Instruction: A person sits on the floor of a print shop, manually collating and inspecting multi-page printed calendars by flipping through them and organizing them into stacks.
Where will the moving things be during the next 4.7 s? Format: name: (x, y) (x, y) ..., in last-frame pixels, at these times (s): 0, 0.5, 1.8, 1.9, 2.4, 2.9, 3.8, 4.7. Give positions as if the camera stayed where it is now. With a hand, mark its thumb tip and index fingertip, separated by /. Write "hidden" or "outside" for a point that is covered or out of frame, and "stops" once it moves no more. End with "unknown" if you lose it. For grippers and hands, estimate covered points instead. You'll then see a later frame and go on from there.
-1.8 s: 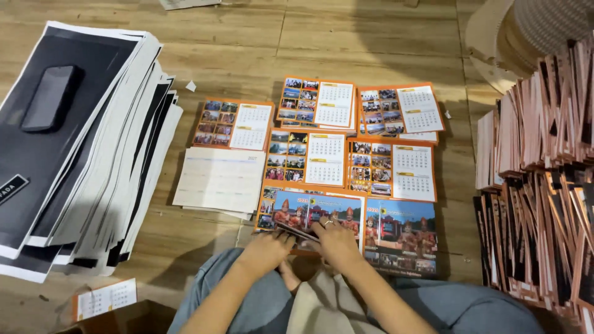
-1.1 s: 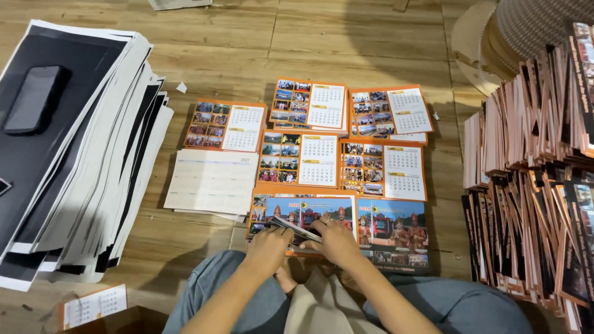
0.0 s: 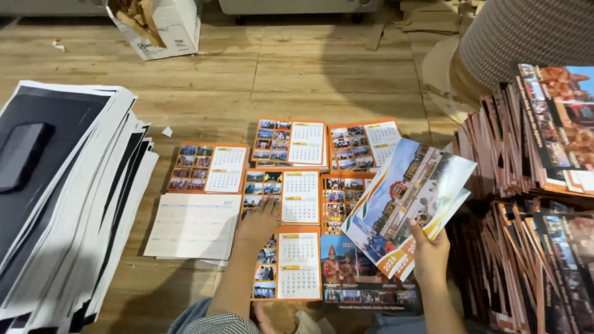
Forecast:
collated set of calendar pages with blue cover: (408, 204) (403, 200) (340, 222) (336, 212) (407, 180) (344, 210) (343, 216) (325, 244)
left hand: (282, 224)/(278, 201) (277, 213)/(283, 208) (286, 159)/(288, 151) (286, 158)/(287, 144) (280, 158)/(287, 152) (334, 234)/(337, 230) (227, 182)/(227, 175) (277, 265)/(277, 270)
right hand: (413, 221)/(423, 212) (405, 216)/(411, 221) (339, 242)/(339, 230) (349, 233)/(350, 228) (404, 200)/(406, 201) (342, 251)/(341, 222) (348, 234)/(345, 225) (316, 268)/(320, 250)

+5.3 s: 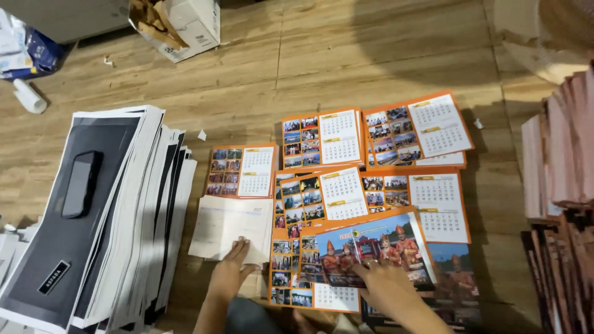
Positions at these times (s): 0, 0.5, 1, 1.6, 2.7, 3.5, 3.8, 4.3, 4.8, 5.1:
collated set of calendar pages with blue cover: (369, 252) (366, 260) (369, 260) (373, 245) (322, 299) (334, 316) (326, 325) (339, 303) (347, 295) (350, 309)
white year-overview calendar sheet: (231, 229) (229, 233) (227, 240) (273, 316) hidden hidden hidden hidden hidden hidden
left hand: (260, 268)/(249, 242) (257, 260)/(261, 244) (251, 264)/(255, 253) (310, 320)/(305, 302) (289, 290)/(283, 274) (290, 302)/(285, 284) (279, 318)/(271, 303) (303, 304)/(291, 273) (309, 300)/(303, 293) outside/(301, 310)
right hand: (361, 290)/(354, 265) (369, 297)/(358, 273) (372, 300)/(364, 274) (399, 288)/(393, 275) (334, 325)/(344, 297) (374, 320)/(395, 294) (381, 327)/(386, 319) (370, 308)/(390, 281) (382, 297)/(381, 294) (393, 302)/(402, 283)

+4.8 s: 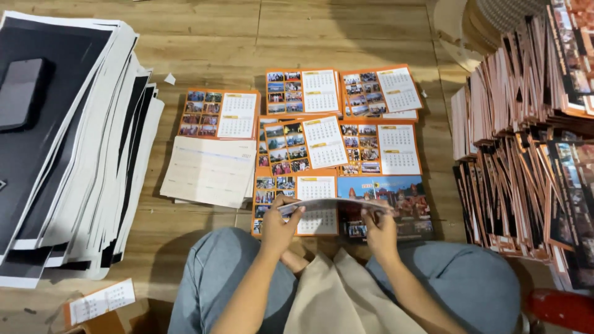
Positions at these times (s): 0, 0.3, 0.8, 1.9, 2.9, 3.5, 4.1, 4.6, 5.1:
collated set of calendar pages with blue cover: (336, 207) (340, 215) (347, 225) (347, 244) (355, 250) (361, 249) (361, 241) outside (575, 185)
left hand: (305, 210)/(299, 205) (308, 227)/(303, 211) (341, 253)/(324, 219) (358, 261)/(338, 221) (368, 268)/(344, 223) (376, 273)/(353, 221) (364, 269)/(351, 227) (269, 202)/(269, 191) (289, 217)/(280, 198)
right hand: (363, 210)/(361, 207) (369, 216)/(377, 200) (356, 227)/(357, 207) (355, 225)/(359, 211) (356, 221)/(356, 209) (360, 218)/(357, 204) (370, 221)/(368, 203) outside (524, 217)/(507, 194)

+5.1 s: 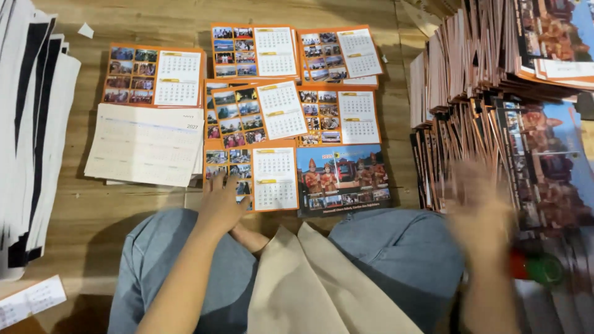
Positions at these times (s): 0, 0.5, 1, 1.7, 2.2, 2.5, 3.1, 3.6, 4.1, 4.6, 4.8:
collated set of calendar pages with blue cover: (343, 179) (343, 173) (420, 60) (388, 70) (363, 102) (379, 83) (427, 77) (372, 77) (343, 99) (266, 178) (261, 186)
left hand: (249, 197)/(238, 177) (247, 190)/(233, 173) (282, 168)/(278, 145) (319, 140)/(311, 124) (332, 128)/(334, 129) (346, 60)/(350, 54) (318, 76)/(321, 79) (317, 118)/(317, 119) (239, 192)/(244, 160) (227, 216)/(233, 210) (228, 223)/(234, 212)
right hand: (481, 190)/(467, 168) (352, 198)/(348, 196) (434, 115)/(441, 101) (387, 107)/(383, 87) (355, 133)/(353, 128) (369, 123)/(373, 114) (403, 110)/(423, 106) (387, 100)/(383, 85) (355, 133)/(348, 118) (274, 202)/(268, 186) (275, 203)/(267, 193)

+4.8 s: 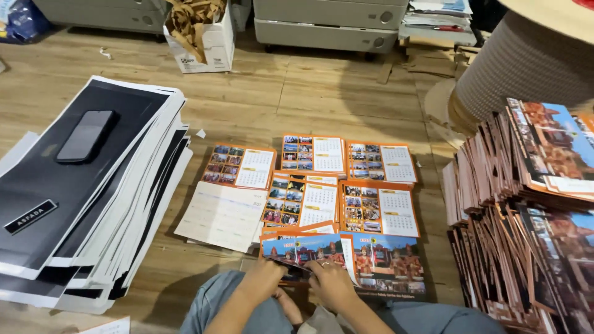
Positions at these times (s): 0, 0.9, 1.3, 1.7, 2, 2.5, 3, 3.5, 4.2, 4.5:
collated set of calendar pages with blue cover: (304, 255) (302, 259) (310, 255) (327, 168) (305, 210) (307, 211) (334, 119) (313, 149) (305, 144) (308, 146)
left hand: (271, 288)/(278, 278) (281, 259)/(278, 260) (270, 219)/(275, 204) (278, 232)/(279, 207) (281, 232)/(278, 219) (273, 221)/(273, 208) (282, 210)/(259, 184) (284, 208)/(264, 189) (285, 211)/(268, 190) (284, 210)/(269, 191)
right hand: (314, 274)/(308, 264) (309, 283)/(313, 263) (342, 278)/(329, 262) (346, 211)/(345, 199) (315, 239)/(310, 222) (302, 238)/(302, 219) (354, 148)/(344, 131) (308, 170)/(316, 165) (309, 155)/(313, 158) (315, 159)/(322, 158)

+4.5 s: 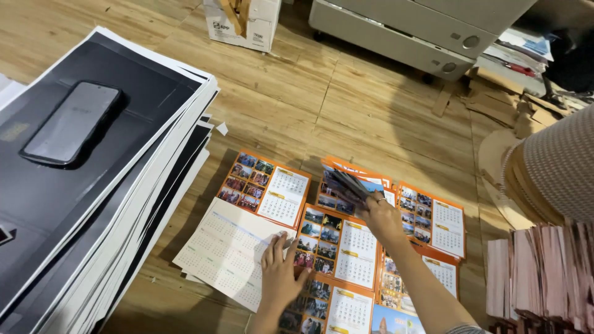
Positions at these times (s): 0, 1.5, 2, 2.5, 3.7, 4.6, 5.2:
collated set of calendar pages with blue cover: (355, 188) (278, 190) (281, 190) (276, 188) (256, 207) (225, 241) (235, 257)
left hand: (311, 267)/(297, 238) (277, 254)/(267, 237) (277, 254)/(267, 240) (276, 253)/(266, 239) (268, 237)/(267, 226) (191, 258)/(188, 250) (147, 292)/(150, 272)
right hand: (360, 209)/(368, 208) (287, 216)/(285, 218) (295, 217)/(291, 212) (293, 212)/(292, 213) (274, 230)/(279, 226) (250, 274)/(235, 252) (246, 298)/(246, 295)

